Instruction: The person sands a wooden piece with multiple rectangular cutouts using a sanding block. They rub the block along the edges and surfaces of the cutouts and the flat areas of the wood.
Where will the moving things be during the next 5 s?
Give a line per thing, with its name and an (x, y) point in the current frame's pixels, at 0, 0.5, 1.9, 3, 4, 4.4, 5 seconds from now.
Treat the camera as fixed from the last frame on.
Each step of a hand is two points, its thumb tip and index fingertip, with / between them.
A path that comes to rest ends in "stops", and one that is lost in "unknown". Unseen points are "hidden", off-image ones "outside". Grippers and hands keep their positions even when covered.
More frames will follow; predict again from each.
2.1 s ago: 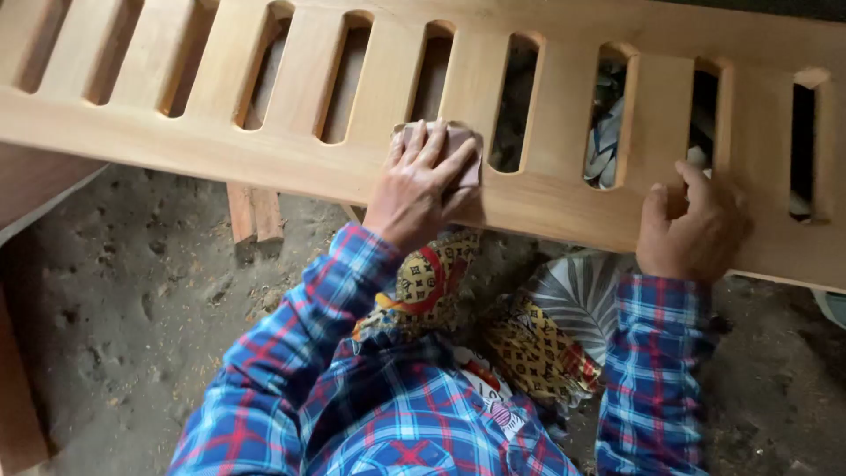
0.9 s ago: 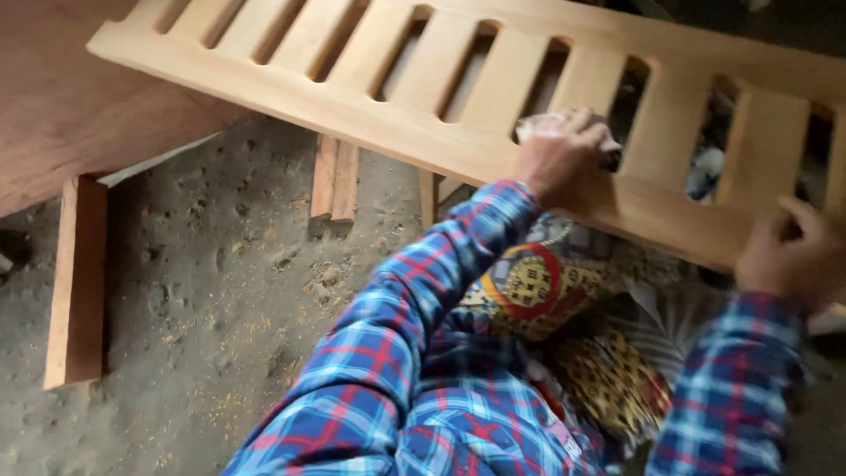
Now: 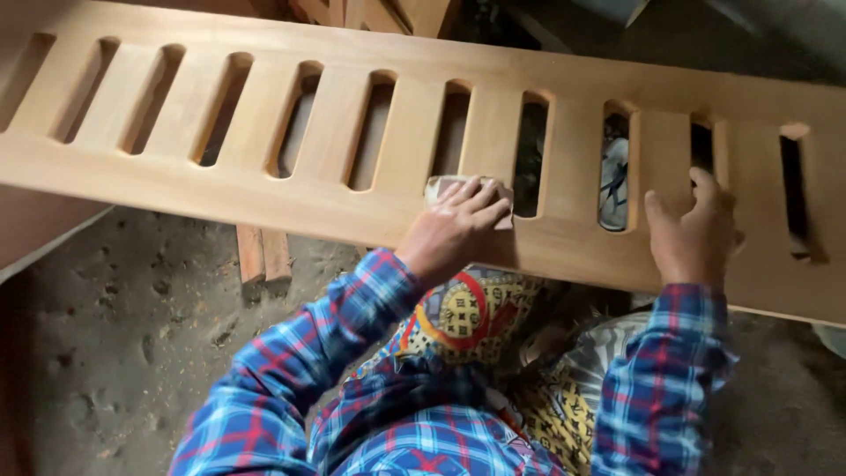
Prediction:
folded sandpaper pad: (469, 197) (475, 159) (471, 185) (486, 107) (480, 191) (493, 101) (491, 112)
left hand: (482, 227)/(507, 206) (485, 182)/(511, 159) (485, 213)/(507, 185) (518, 126)/(519, 105) (488, 222)/(519, 188) (532, 121)/(529, 103) (530, 135)/(535, 117)
right hand: (654, 195)/(689, 173) (657, 194)/(681, 172) (656, 212)/(674, 185) stops

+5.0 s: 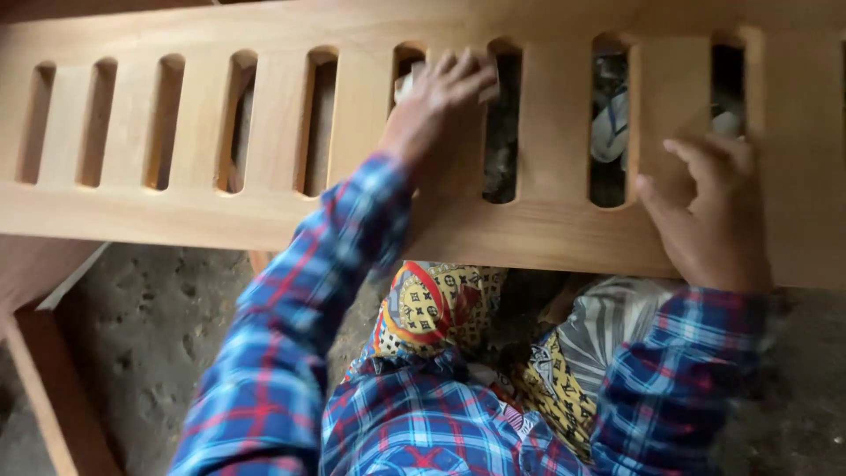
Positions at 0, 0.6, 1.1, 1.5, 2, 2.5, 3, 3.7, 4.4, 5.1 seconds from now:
folded sandpaper pad: (439, 79) (436, 188) (435, 158) (469, 210) (578, 161) (524, 102) (517, 203) (506, 172) (522, 101) (531, 45)
left hand: (489, 100)/(494, 76) (455, 221)/(488, 192) (454, 180)/(484, 155) (468, 238)/(477, 218) (334, 210)/(324, 182) (330, 193)/(327, 174) (323, 200)/(323, 179) stops
right hand: (644, 184)/(670, 144) (637, 192)/(665, 155) (640, 179)/(667, 140) (465, 229)/(495, 170) (574, 189)/(562, 183) (512, 135)/(499, 107) (497, 236)/(497, 195) (488, 207)/(483, 167) (502, 135)/(495, 101) (519, 80)/(506, 52)

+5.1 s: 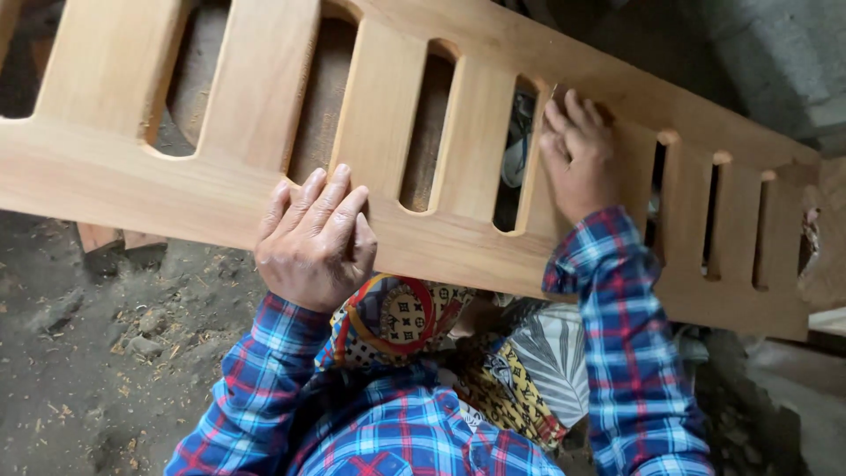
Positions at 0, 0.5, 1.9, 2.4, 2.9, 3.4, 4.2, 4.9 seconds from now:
folded sandpaper pad: (571, 108) (548, 204) (565, 190) (594, 118) (563, 167) (537, 213) (544, 198) (575, 125)
right hand: (548, 133)/(547, 105) (519, 213)/(512, 201) (547, 213)/(550, 186) (584, 137)/(587, 107) (542, 187)/(546, 161) (515, 237)/(513, 211) (522, 219)/(534, 189) (555, 148)/(553, 122)

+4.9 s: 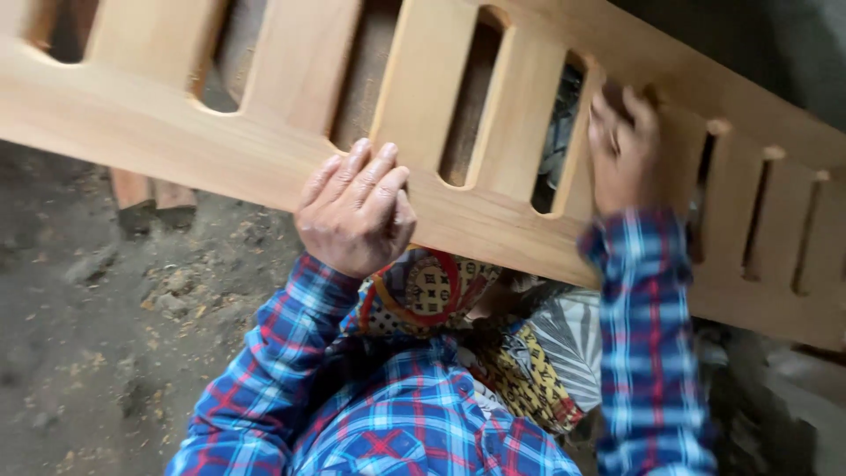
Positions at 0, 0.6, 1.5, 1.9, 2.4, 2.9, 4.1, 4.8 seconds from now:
folded sandpaper pad: (621, 103) (578, 217) (590, 183) (621, 103) (631, 111) (589, 222) (625, 105) (637, 110)
left hand: (397, 190)/(408, 170) (542, 252)/(525, 144) (583, 213)/(619, 209) (612, 141)/(654, 121) (642, 152)/(663, 134) (586, 269)/(610, 241) (628, 152)/(652, 122) (644, 151)/(657, 137)
right hand: (597, 127)/(597, 99) (606, 224)/(586, 213) (824, 214)/(790, 207) (826, 234)/(793, 226) (791, 222)/(773, 215) (798, 221)/(777, 214) (794, 217)/(770, 209) (773, 220)/(760, 212)

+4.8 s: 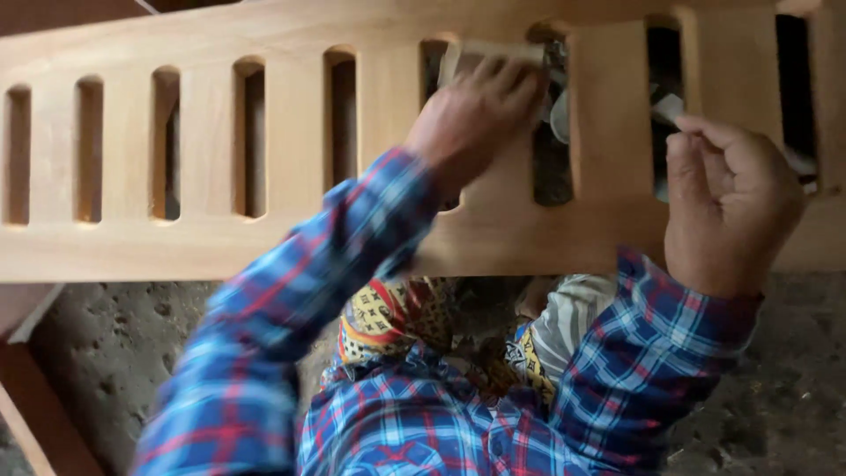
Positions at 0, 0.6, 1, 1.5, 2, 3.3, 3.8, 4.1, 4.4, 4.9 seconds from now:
folded sandpaper pad: (493, 69) (530, 78) (527, 127) (503, 138) (476, 56) (417, 238) (379, 237) (281, 240) (185, 264) (225, 242)
left hand: (529, 104)/(534, 84) (536, 119)/(548, 131) (520, 151)/(535, 170) (531, 183)/(540, 157) (514, 86)/(517, 57) (417, 291)/(440, 273) (426, 292)/(413, 259) (319, 266)/(325, 249) (236, 278)/(250, 262) (281, 261)/(277, 251)
right hand: (681, 130)/(685, 120) (669, 142)/(669, 126) (662, 146)/(659, 128) (648, 149)/(651, 129) (613, 156)/(619, 134) (671, 147)/(675, 124) (647, 129)/(649, 115) unknown

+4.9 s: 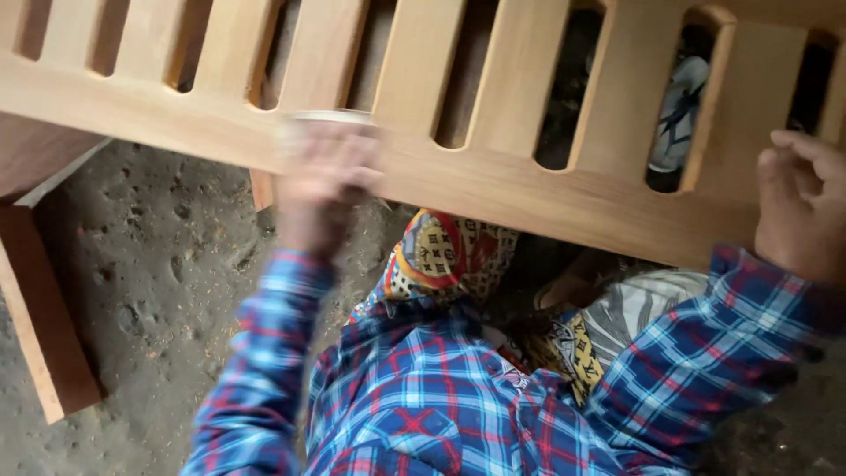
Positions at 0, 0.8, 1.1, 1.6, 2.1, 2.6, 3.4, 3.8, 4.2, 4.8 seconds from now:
folded sandpaper pad: (330, 135) (548, 170) (577, 195) (617, 203) outside (594, 199) (605, 203) (820, 245) (623, 196) (463, 169)
left hand: (376, 172)/(378, 160) (500, 212)/(510, 167) (376, 145)/(384, 116) (375, 138)/(382, 109) (375, 140)/(385, 110) (382, 141)/(389, 106) (383, 142)/(392, 110) (385, 143)/(395, 110) (381, 143)/(392, 111) (385, 140)/(389, 104)
right hand: (773, 151)/(778, 133) (479, 216)/(498, 149) (523, 219)/(543, 177) (574, 207)/(573, 180) (811, 261)/(830, 229) (547, 225)/(552, 195) (574, 213)/(567, 187) (780, 248)/(794, 204) (583, 212)/(581, 183) (434, 202)/(428, 168)

